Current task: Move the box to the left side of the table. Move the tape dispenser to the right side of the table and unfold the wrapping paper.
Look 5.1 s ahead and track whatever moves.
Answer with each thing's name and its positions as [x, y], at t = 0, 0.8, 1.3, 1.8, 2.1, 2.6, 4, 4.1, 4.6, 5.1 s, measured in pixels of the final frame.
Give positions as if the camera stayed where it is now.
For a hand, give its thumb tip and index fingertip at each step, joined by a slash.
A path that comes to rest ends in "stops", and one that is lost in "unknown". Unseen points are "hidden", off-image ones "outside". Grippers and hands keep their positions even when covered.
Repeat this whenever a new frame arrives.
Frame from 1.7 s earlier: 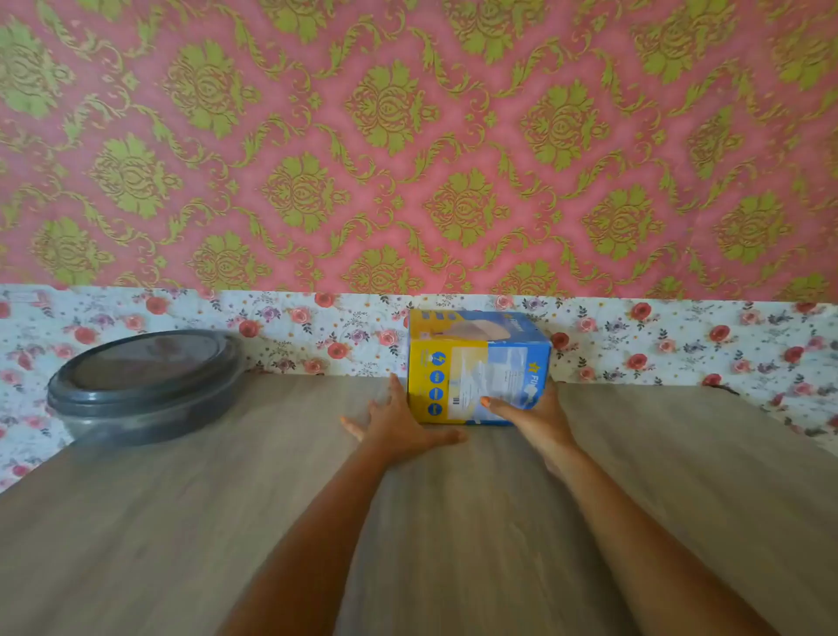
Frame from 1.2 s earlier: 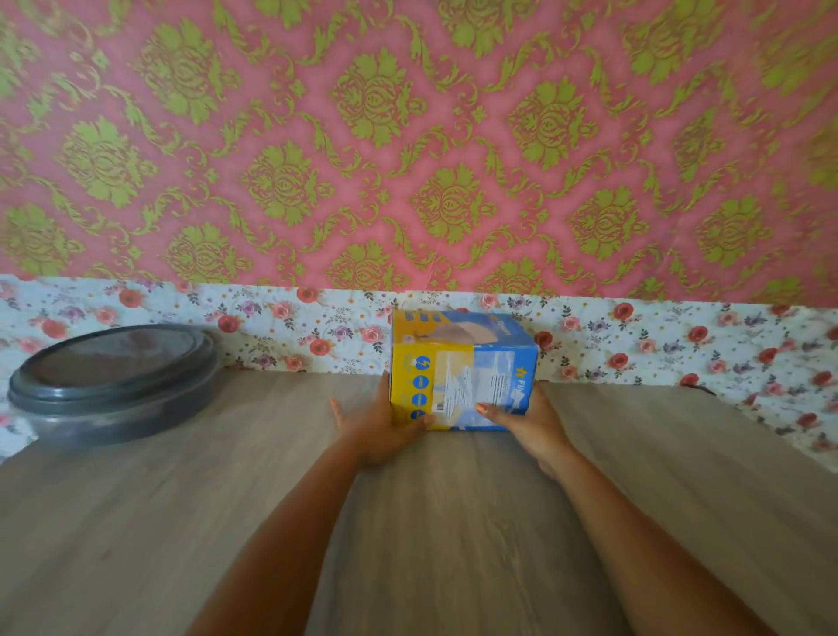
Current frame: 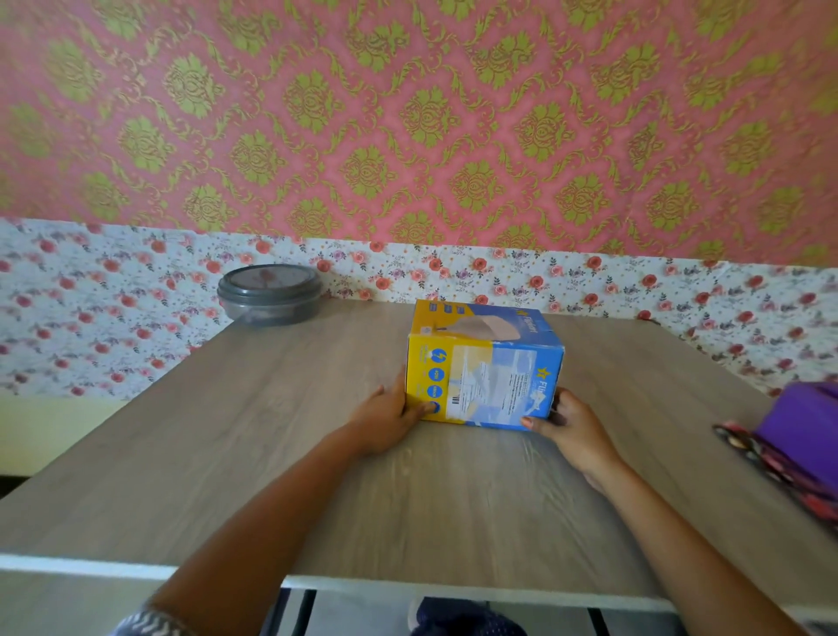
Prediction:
blue and yellow cardboard box: [483, 367] [258, 371] [246, 370] stops
purple tape dispenser: [807, 430] [807, 430] [807, 430] [807, 430] [807, 430] outside outside [825, 455] [738, 406] [738, 406]
tulip-print wrapping paper: [783, 475] [783, 475] [783, 475] [783, 475] [783, 475] [789, 481] [651, 460] [634, 453] [515, 387] [472, 374]
left hand: [433, 400]/[420, 364] [201, 410]/[209, 377] [188, 417]/[153, 371] [407, 513]/[363, 421] [577, 499]/[555, 417] [803, 524]/[837, 481] [626, 477]/[666, 464] [611, 474]/[646, 465] [504, 398]/[528, 375] [465, 353]/[456, 347]
right hand: [521, 422]/[530, 394] [325, 421]/[325, 387] [326, 438]/[330, 401] [446, 473]/[449, 416] [581, 485]/[579, 434] outside outside outside [522, 409]/[523, 382] [458, 371]/[460, 365]

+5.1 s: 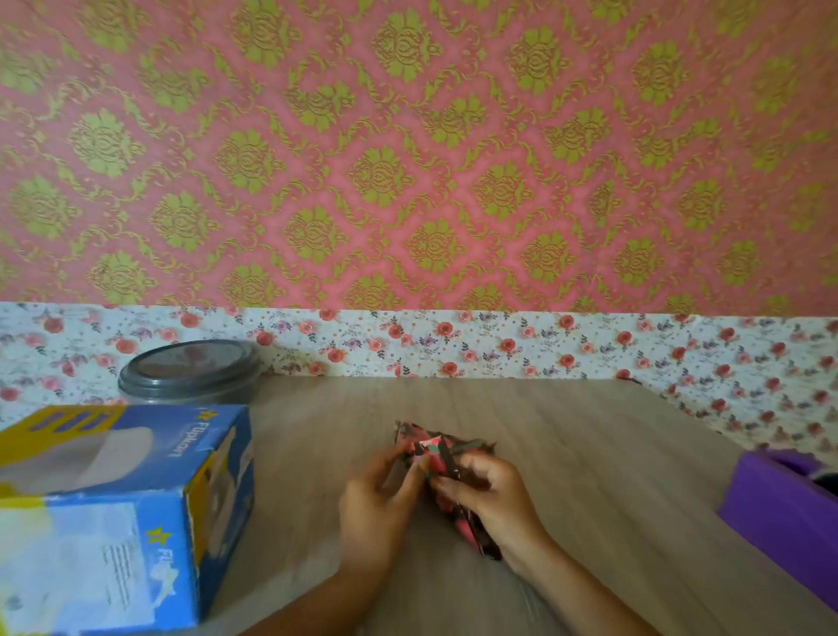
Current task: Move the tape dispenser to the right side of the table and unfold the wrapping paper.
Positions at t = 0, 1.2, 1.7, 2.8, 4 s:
tulip-print wrapping paper: [445, 475] [473, 464] [475, 419] [450, 459] [464, 499]
left hand: [434, 461]/[423, 450] [431, 473]/[425, 471] [384, 439]/[373, 450] [386, 464]/[395, 419] [395, 441]/[388, 430]
right hand: [427, 484]/[429, 476] [529, 433]/[518, 433] [581, 457]/[581, 432] [522, 449]/[525, 456] [534, 454]/[546, 443]

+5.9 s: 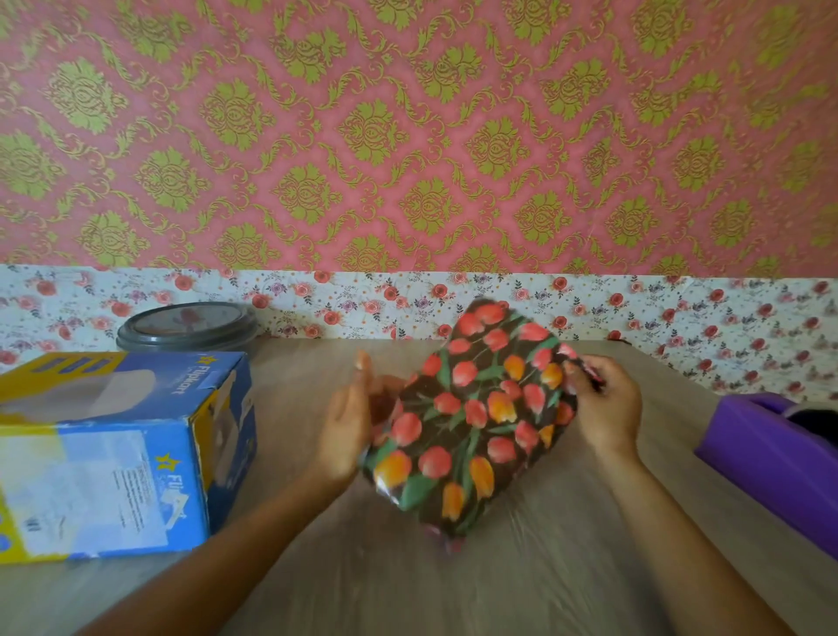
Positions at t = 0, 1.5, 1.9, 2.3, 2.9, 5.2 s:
tulip-print wrapping paper: [474, 413] [470, 393] [490, 375] [456, 396] [433, 415] [528, 592]
left hand: [364, 352]/[408, 392] [414, 391]/[423, 386] [366, 379]/[380, 377] [361, 415]/[371, 366] [404, 401]/[387, 411] [454, 531]/[449, 502]
right hand: [571, 365]/[565, 363] [522, 355]/[517, 358] [619, 387]/[615, 386] [565, 402]/[545, 347] [474, 385]/[459, 347] [627, 536]/[587, 481]

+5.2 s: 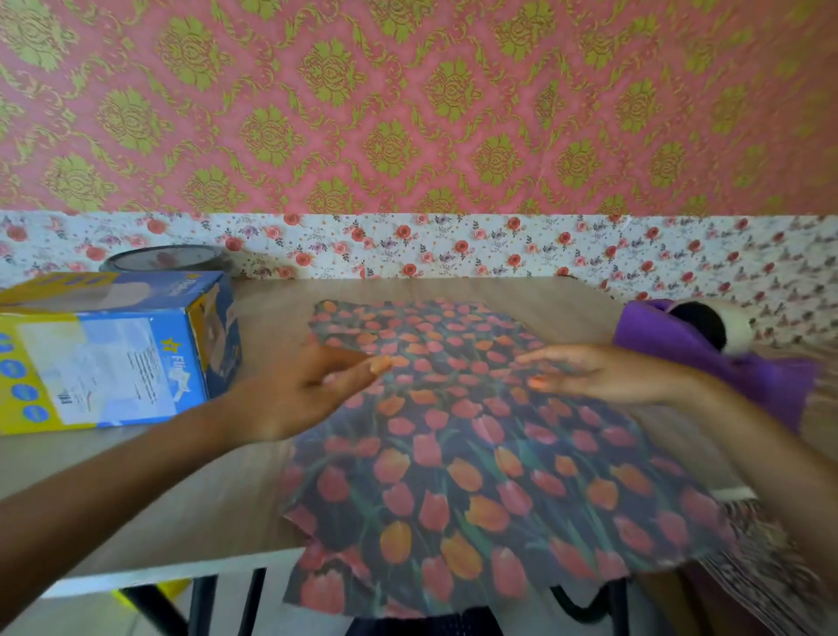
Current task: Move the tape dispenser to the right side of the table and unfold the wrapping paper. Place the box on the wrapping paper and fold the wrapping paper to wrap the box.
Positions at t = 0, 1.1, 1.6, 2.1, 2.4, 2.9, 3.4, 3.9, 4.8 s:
blue and yellow cardboard box: [111, 351] [111, 351] [111, 351] [111, 351] [111, 351] [111, 351] [111, 351] [111, 351] [407, 313]
tulip-print wrapping paper: [461, 439] [419, 403] [417, 398] [419, 385] [413, 385] [414, 384] [418, 386] [410, 392] [410, 392]
left hand: [385, 351]/[396, 368] [379, 347]/[366, 327] [350, 356]/[349, 328] [249, 500]/[280, 484] [282, 483]/[289, 476] [274, 469]/[288, 461] [255, 524]/[265, 497] [39, 315]/[14, 277] [354, 301]/[334, 261]
right hand: [522, 379]/[506, 358] [412, 363]/[429, 332] [396, 369]/[406, 331] [297, 411]/[287, 377] [296, 416]/[289, 378] [299, 413]/[289, 377] [295, 418]/[286, 379] [277, 408]/[271, 377] [451, 268]/[449, 292]

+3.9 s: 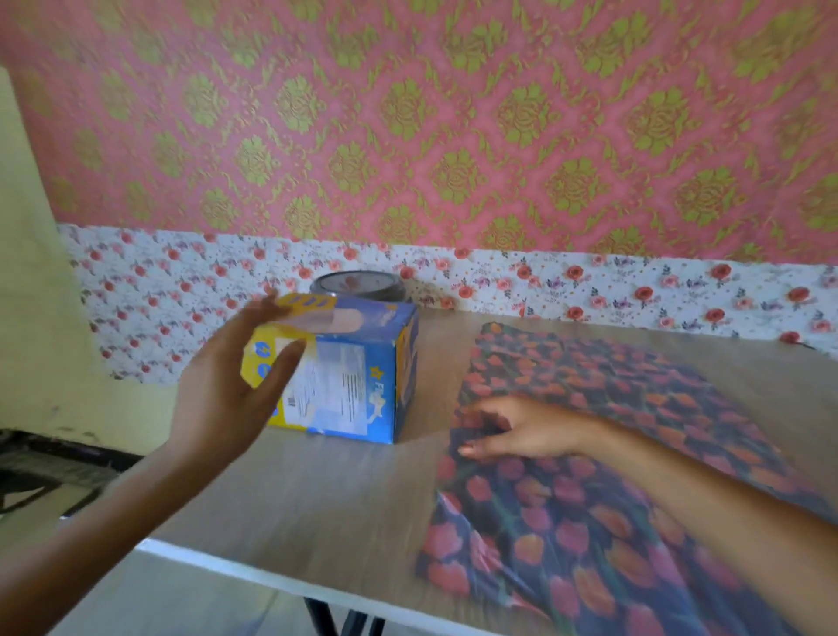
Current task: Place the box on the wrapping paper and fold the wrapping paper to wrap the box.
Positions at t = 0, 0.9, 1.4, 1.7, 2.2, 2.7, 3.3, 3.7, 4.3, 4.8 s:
blue and yellow cardboard box: [334, 367] [593, 369] [615, 390] [610, 404] [610, 404] [610, 404] [610, 404] [610, 404] [605, 415] [600, 400]
tulip-print wrapping paper: [602, 459] [602, 459] [602, 459] [602, 459] [494, 358] [578, 319] [646, 277] [645, 466] [631, 464] [611, 454]
left hand: [303, 338]/[286, 303] [546, 354]/[524, 307] [561, 375]/[541, 309] [482, 312]/[469, 310] [492, 313]/[482, 321] [510, 301]/[504, 304] [522, 269]/[532, 244] [585, 370]/[589, 334] [582, 383]/[595, 347] [562, 417]/[587, 335]
right hand: [458, 452]/[448, 414] [667, 329]/[654, 355] [709, 370]/[699, 378] [734, 333]/[726, 338] [673, 335]/[675, 352] [654, 324]/[661, 325] [801, 285]/[784, 294] [823, 391]/[796, 367] [656, 403]/[655, 338] [622, 413]/[655, 340]

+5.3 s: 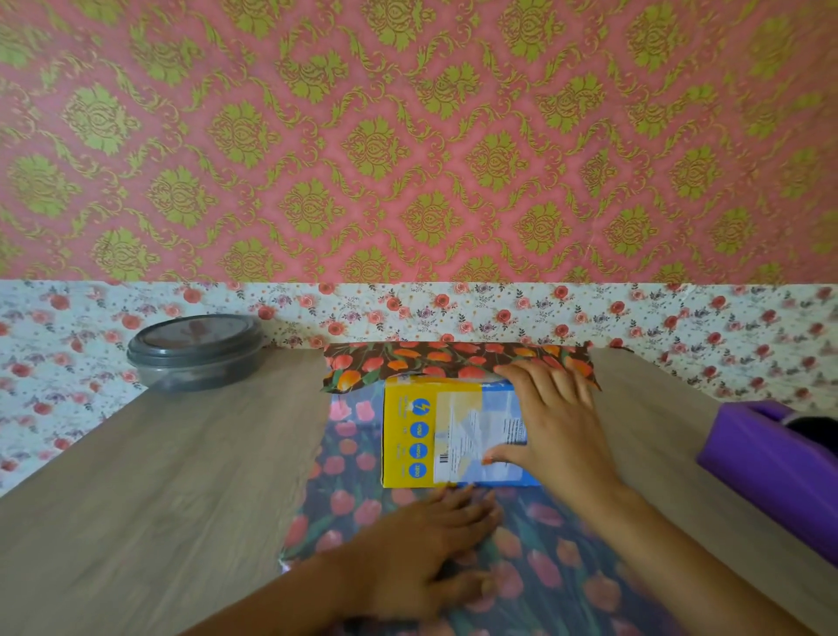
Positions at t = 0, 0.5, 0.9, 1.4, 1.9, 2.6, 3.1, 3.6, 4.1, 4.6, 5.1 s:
purple tape dispenser: [780, 469] [780, 469] [780, 469] [780, 469] [780, 469] [780, 469] [780, 469] [780, 469] outside [790, 482] [719, 444]
tulip-print wrapping paper: [491, 518] [496, 523] [451, 522] [444, 515] [464, 516] stops
left hand: [488, 569]/[504, 495] [484, 588]/[504, 506] [452, 434]/[467, 376] [409, 427]/[402, 377] [477, 458]/[486, 340] [445, 505]/[473, 388] [489, 461]/[481, 372] [482, 458]/[487, 387] [476, 432]/[485, 373] [474, 434]/[487, 372] [476, 440]/[483, 377]
right hand: [479, 464]/[509, 369] [479, 468]/[498, 377] [476, 464]/[499, 378] [474, 468]/[497, 380] [471, 466]/[499, 371] [521, 483]/[527, 383] [524, 480]/[526, 394] [533, 450]/[531, 367] outside [797, 498]/outside [734, 401]/[780, 416]

